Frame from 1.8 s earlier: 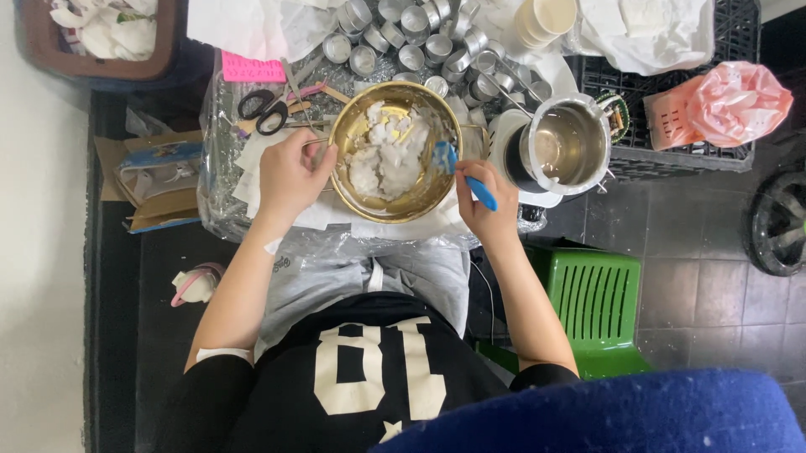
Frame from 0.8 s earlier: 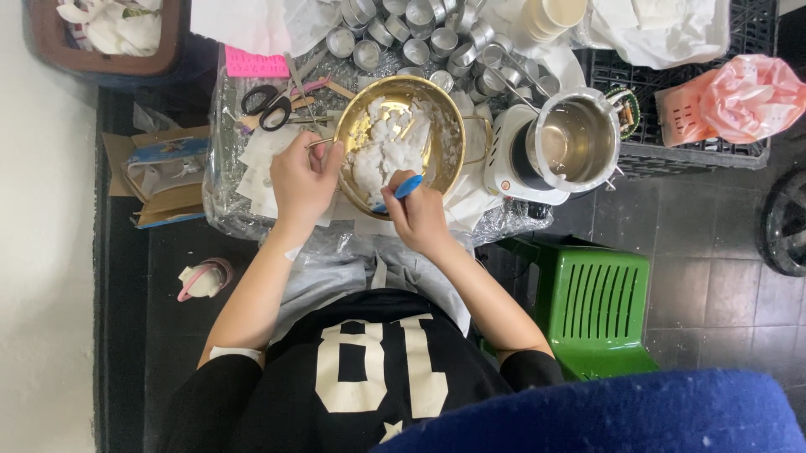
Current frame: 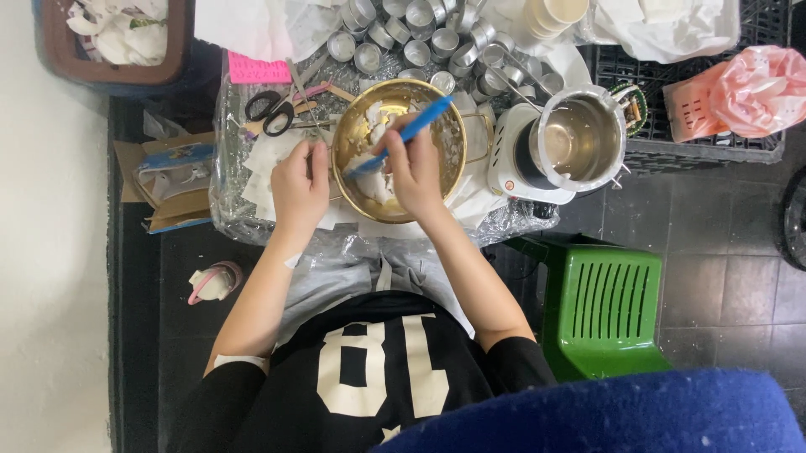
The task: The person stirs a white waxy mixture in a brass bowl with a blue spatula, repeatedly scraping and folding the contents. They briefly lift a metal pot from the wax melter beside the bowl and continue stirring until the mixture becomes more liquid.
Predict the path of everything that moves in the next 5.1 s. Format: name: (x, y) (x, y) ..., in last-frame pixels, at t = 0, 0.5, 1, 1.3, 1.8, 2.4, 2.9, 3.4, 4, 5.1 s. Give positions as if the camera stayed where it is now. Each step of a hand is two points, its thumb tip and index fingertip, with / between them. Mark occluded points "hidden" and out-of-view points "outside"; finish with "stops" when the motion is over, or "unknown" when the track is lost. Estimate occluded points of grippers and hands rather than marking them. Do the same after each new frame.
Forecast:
blue spatula: (401, 136) (418, 154) (412, 151) (461, 172) (470, 171) (449, 144) (434, 144) (472, 143) (417, 173) (431, 166)
left hand: (322, 145)/(323, 151) (322, 143)/(319, 153) (321, 143)/(319, 153) (320, 144)/(317, 152) (325, 150)/(317, 160) stops
right hand: (392, 134)/(392, 129) (420, 144)/(421, 144) (411, 143)/(412, 143) (467, 160)/(456, 164) (473, 156)/(464, 160) (441, 124)/(438, 138) (425, 126)/(425, 134) (466, 120)/(460, 136) (408, 169)/(411, 167) (417, 166)/(421, 159)

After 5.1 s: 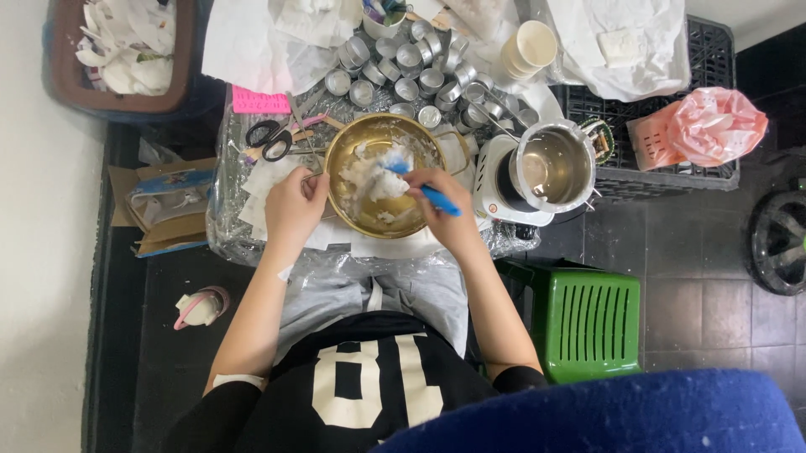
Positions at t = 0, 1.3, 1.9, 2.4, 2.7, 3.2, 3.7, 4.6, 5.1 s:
blue spatula: (423, 189) (454, 216) (456, 213) (457, 219) (466, 213) (459, 213) (462, 215) (429, 216) (427, 231)
steel melting pot with wire handle: (554, 166) (554, 166) (562, 157) (514, 128) (445, 111) (370, 108) (367, 118) (374, 117) (355, 113)
left hand: (327, 178)/(315, 189) (500, 129)/(537, 78) (496, 174)/(488, 160) (449, 172)/(433, 160) (384, 176)/(364, 164) (323, 182)/(303, 176) (318, 190)/(299, 181) (319, 187)/(304, 180) (302, 187)/(285, 179)
right hand: (410, 188)/(414, 182) (447, 222)/(447, 222) (449, 224)/(451, 223) (450, 223)/(451, 225) (467, 215)/(464, 214) (461, 216)/(457, 215) (466, 216)/(461, 216) (432, 223)/(425, 221) (425, 234)/(423, 235)

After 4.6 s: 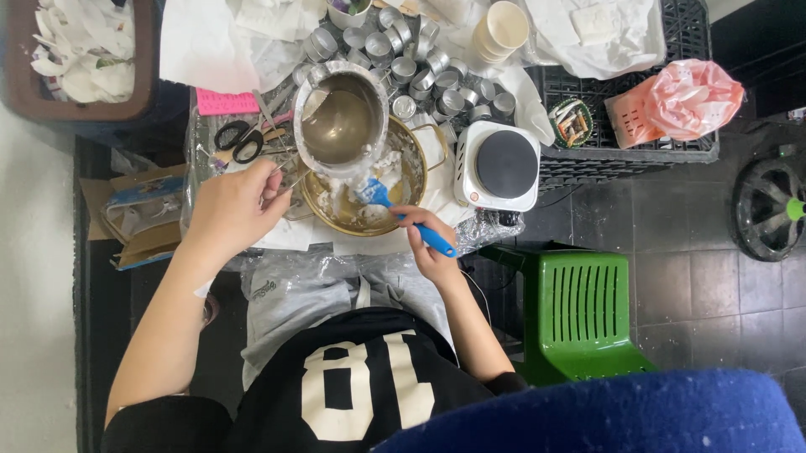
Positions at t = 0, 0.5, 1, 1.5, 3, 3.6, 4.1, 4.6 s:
blue spatula: (407, 218) (405, 233) (412, 228) (418, 222) (411, 216) (395, 227) (390, 230) (382, 220)
steel melting pot with wire handle: (340, 120) (319, 117) stops
left hand: (289, 196)/(272, 189) (271, 197)/(252, 190) (274, 198)/(254, 192) (277, 199)/(257, 194) (278, 196)/(258, 191) (280, 196)/(258, 193) (275, 194)/(254, 188) (274, 192)/(252, 187)
right hand: (409, 225)/(403, 223) (403, 236)/(401, 237) (409, 228)/(406, 231) (419, 223)/(416, 223) (412, 219)/(408, 217) (399, 232)/(392, 230) (395, 236)/(388, 234) (385, 226)/(382, 223)

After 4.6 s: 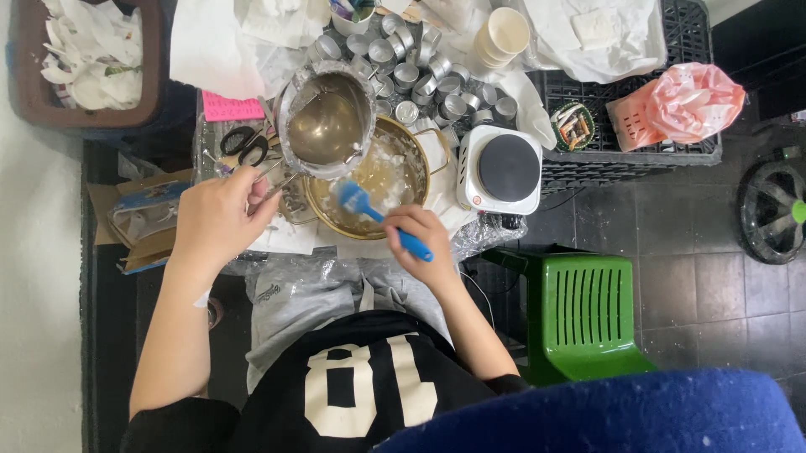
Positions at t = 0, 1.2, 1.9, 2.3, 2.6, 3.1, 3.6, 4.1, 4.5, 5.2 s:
blue spatula: (385, 223) (438, 205) (423, 195) (411, 212) (413, 205) (408, 203) (441, 206) (441, 210) (416, 211) (416, 202)
steel melting pot with wire handle: (326, 120) (325, 116) (337, 126) (339, 126) (330, 122) (320, 119) (325, 124) (336, 128) (340, 121) (532, 146)
left hand: (279, 195)/(258, 191) (291, 192)/(268, 193) (296, 200)/(276, 199) (300, 199)/(279, 199) (297, 197)/(273, 201) (287, 196)/(276, 191) (289, 200)/(268, 200) (293, 203)/(271, 200) (300, 194)/(275, 196) (476, 158)/(448, 152)
right hand: (388, 229)/(385, 226) (442, 207)/(444, 199) (421, 200)/(425, 193) (410, 220)/(413, 213) (428, 209)/(427, 202) (437, 213)/(429, 205) (473, 217)/(466, 207) (468, 219)/(462, 209) (440, 219)/(434, 206) (486, 248)/(481, 250)

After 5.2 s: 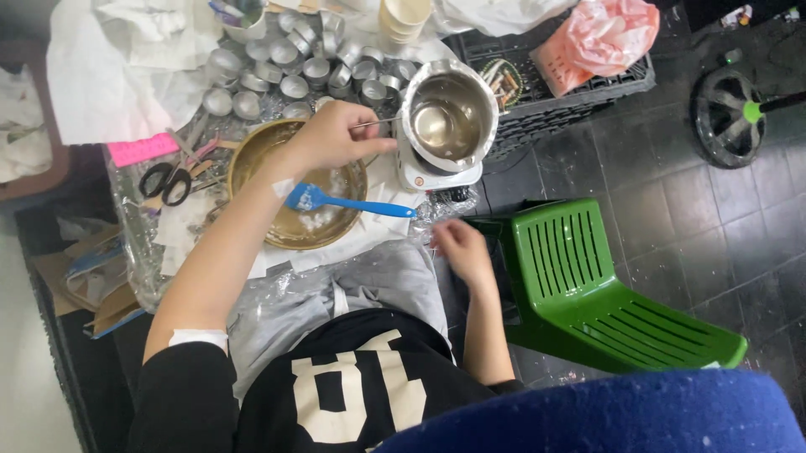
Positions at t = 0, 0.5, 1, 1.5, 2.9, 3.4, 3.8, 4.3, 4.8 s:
blue spatula: (351, 204) (351, 204) (351, 204) (351, 204) (352, 206) (347, 232) (362, 224) (355, 217) (357, 187)
steel melting pot with wire handle: (448, 116) (463, 114) (464, 115) (462, 115) (458, 136) stops
left hand: (390, 144)/(360, 145) (398, 137)/(370, 128) (397, 115)/(407, 87) (401, 89)/(416, 68) (235, 208)/(204, 180) (217, 238)/(213, 224) (228, 239)/(228, 236) (239, 240)/(232, 234) (253, 245)/(233, 235)
right hand: (438, 228)/(434, 231) (473, 197)/(465, 197) (460, 196)/(468, 194) (451, 197)/(470, 192) (394, 231)/(402, 206) (372, 239)/(380, 236) (383, 227)/(385, 230) (380, 219)/(377, 227) (365, 191)/(379, 189)

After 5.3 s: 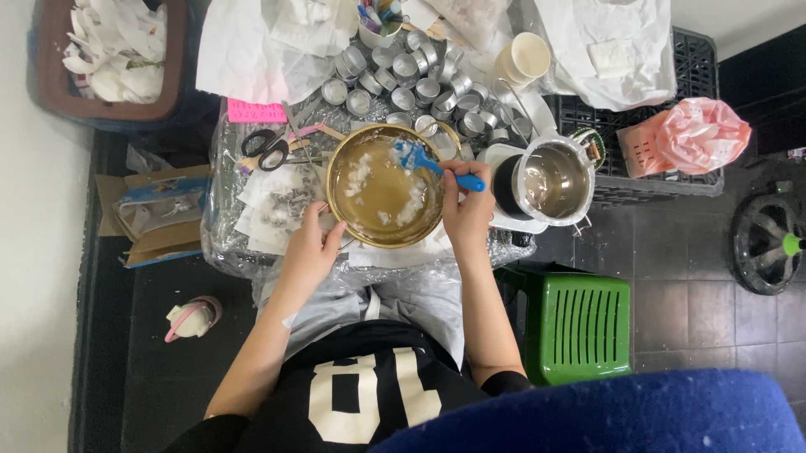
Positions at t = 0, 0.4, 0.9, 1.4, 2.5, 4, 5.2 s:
blue spatula: (438, 169) (430, 193) (435, 175) (441, 185) (422, 223) (398, 219) (447, 201)
right hand: (449, 172)/(461, 172) (436, 199)/(451, 196) (441, 183)/(453, 183) (438, 198)/(450, 193) (430, 233)/(438, 231) (399, 233)/(402, 225) (448, 221)/(454, 205)

